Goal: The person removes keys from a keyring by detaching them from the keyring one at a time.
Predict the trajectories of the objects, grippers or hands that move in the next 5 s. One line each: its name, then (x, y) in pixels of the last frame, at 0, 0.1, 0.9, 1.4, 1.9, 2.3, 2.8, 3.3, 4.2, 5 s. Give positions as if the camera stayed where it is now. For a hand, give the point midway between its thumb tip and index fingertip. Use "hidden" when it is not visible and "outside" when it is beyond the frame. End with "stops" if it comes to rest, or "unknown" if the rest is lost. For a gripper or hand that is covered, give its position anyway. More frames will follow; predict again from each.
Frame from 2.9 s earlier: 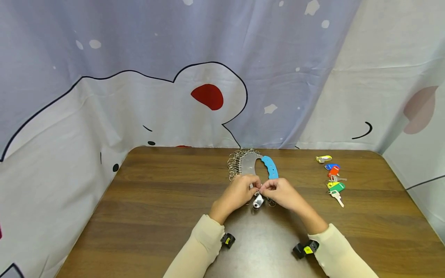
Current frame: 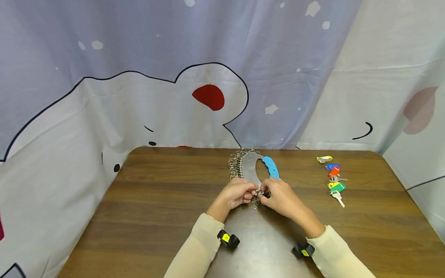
left hand: (254, 189) (254, 188) (252, 190) (254, 190) (254, 190) (255, 190) (256, 191) (256, 192) (255, 193) (257, 203)

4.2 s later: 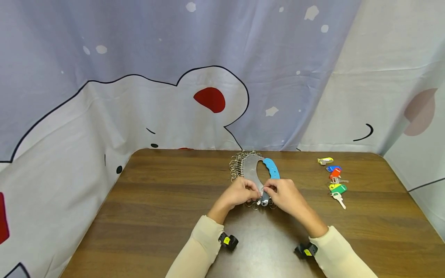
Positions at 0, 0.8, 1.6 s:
key with black tag: (264, 198) hidden (301, 182)
left hand: (256, 195) (258, 204) (264, 193)

